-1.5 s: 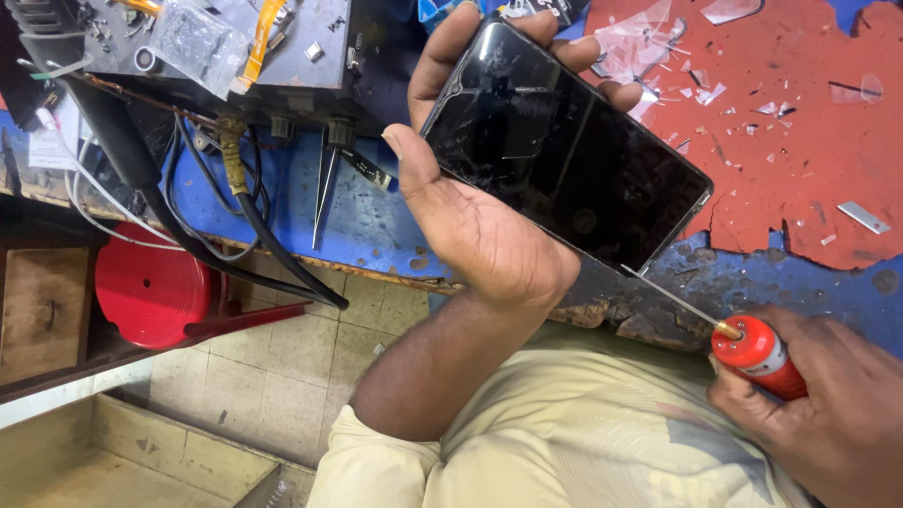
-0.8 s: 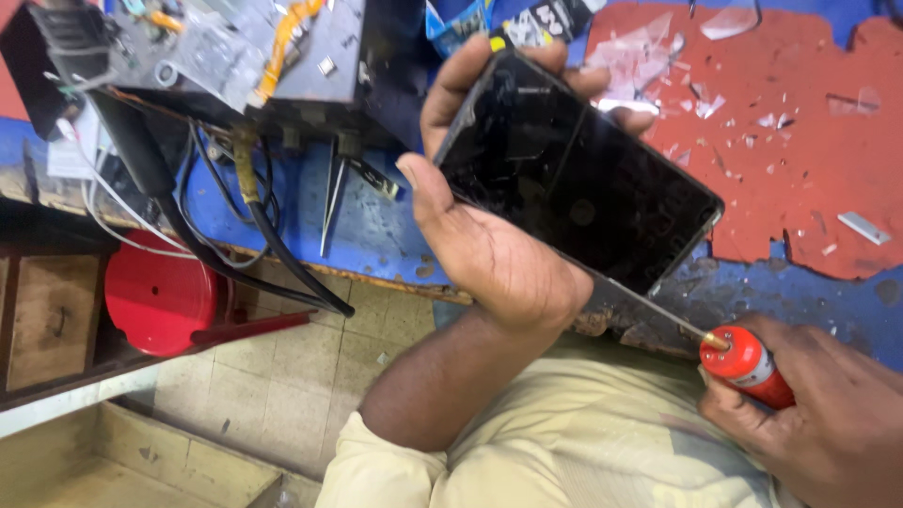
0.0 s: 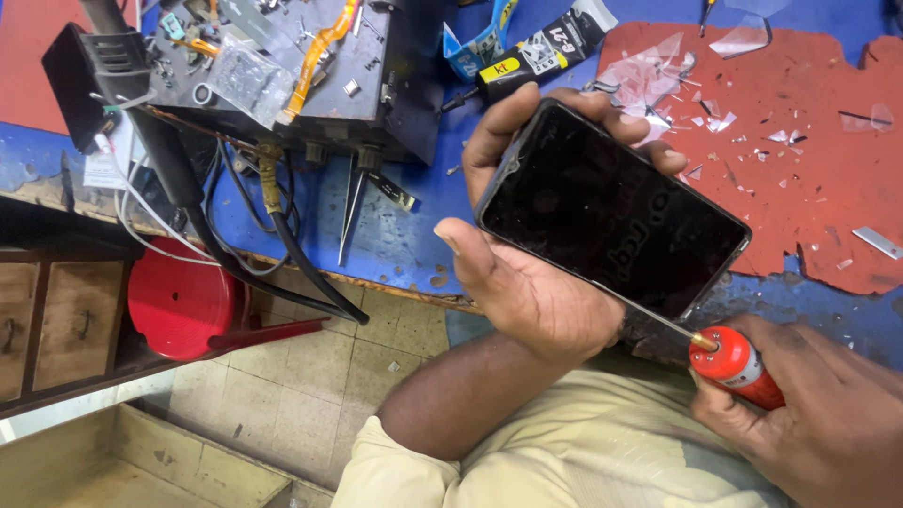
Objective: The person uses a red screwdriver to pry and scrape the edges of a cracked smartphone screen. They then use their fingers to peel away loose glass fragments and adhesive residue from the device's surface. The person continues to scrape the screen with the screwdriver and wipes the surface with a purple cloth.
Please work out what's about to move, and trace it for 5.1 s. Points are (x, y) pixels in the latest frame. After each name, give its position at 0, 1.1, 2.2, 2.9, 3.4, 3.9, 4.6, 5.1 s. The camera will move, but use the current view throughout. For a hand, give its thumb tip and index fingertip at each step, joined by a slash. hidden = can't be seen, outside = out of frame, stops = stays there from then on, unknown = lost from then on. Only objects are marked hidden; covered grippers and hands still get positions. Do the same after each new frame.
black smartphone with cracked screen: (614, 209) (618, 220) (636, 235) (654, 267) (672, 321) (677, 349) (673, 352) (635, 353)
red screwdriver: (735, 365) (720, 356) (722, 353) (849, 326) outside (863, 327) (862, 328) outside
left hand: (442, 230)/(538, 147) (467, 241)/(561, 161) (656, 257)/(605, 176) (643, 214)/(670, 169) (697, 244)/(724, 214) (717, 278)/(734, 278) (714, 281)/(736, 275) (703, 318)/(738, 301)
right hand: (690, 375)/(720, 333) (690, 364)/(728, 312) (684, 358)/(731, 314) unknown

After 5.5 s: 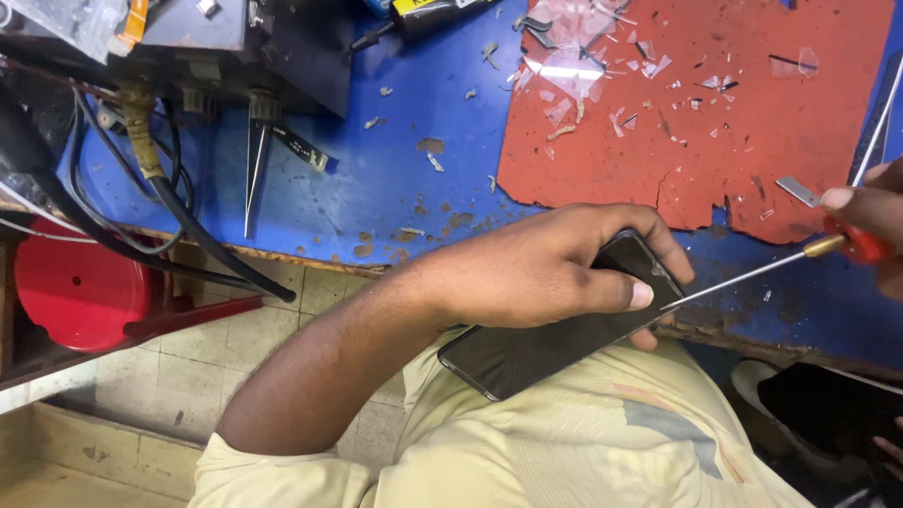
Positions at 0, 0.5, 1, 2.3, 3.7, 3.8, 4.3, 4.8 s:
black smartphone with cracked screen: (562, 322) (561, 324) (573, 322) (578, 314) (604, 180) (611, 178) (606, 186) (596, 180)
red screwdriver: (864, 240) (869, 244) (825, 266) (819, 260) (779, 292) (829, 280) (780, 274) (772, 281)
left hand: (638, 298)/(680, 279) (642, 304)/(685, 285) (653, 297)/(692, 281) (660, 288)/(699, 276) (613, 165)/(622, 94) (616, 164)/(625, 96) (616, 173)/(618, 114) (606, 167)/(609, 98)
right hand: (824, 207)/(841, 235) (827, 208)/(846, 242) (810, 248)/(792, 224) (801, 242)/(801, 239) (722, 307)/(749, 239) (730, 286)/(778, 218) (706, 272)/(758, 220) (706, 285)/(754, 232)

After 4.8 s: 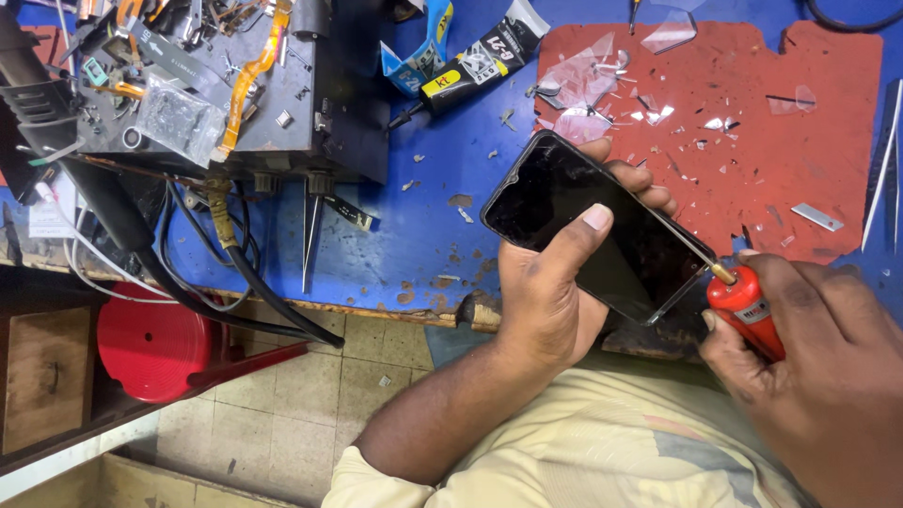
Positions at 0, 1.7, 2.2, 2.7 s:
black smartphone with cracked screen: (598, 227) (582, 250) (527, 255) (461, 259)
red screwdriver: (748, 309) hidden outside outside
left hand: (603, 216)/(602, 157) (480, 188)/(591, 156) (387, 213)/(540, 175) (321, 244)/(474, 169)

